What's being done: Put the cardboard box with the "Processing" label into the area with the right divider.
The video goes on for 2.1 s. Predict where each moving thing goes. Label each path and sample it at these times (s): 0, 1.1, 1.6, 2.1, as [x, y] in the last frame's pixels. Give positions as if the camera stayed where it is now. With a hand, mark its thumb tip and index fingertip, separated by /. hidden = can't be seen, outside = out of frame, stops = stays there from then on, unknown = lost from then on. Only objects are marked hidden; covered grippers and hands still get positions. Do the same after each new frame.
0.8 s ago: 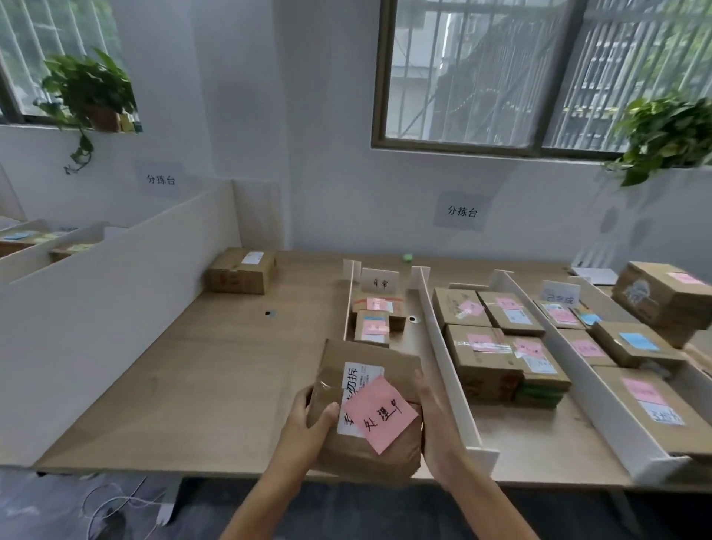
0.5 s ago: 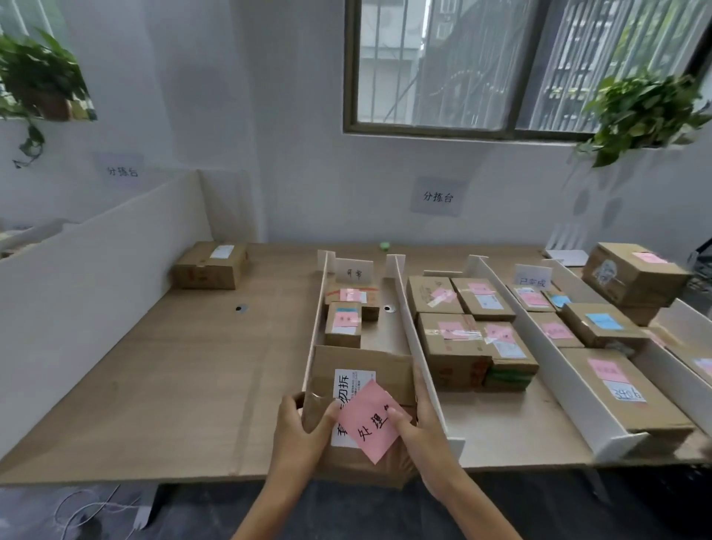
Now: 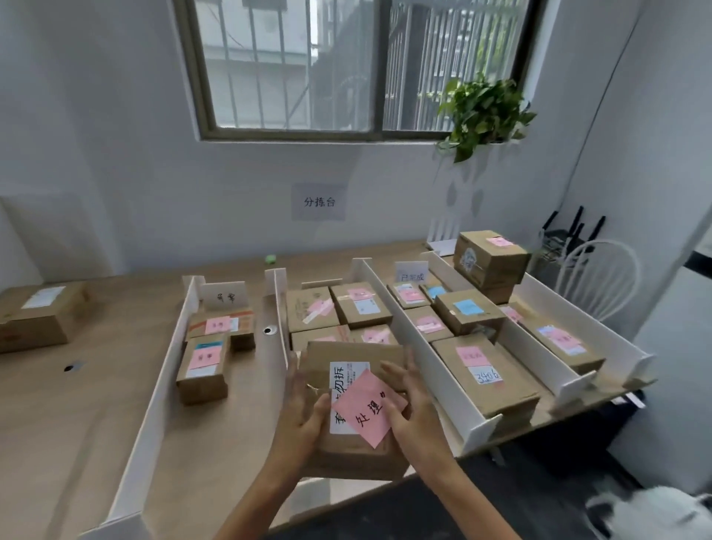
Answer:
cardboard box with pink Processing note: [353, 409] [486, 314] [560, 270] [542, 276]
left hand: [332, 388]/[311, 349] [466, 298]/[467, 286] [540, 266]/[540, 258] [530, 275]/[525, 269]
right hand: [375, 396]/[389, 349] [496, 302]/[489, 295] [570, 259]/[562, 251] [547, 267]/[541, 263]

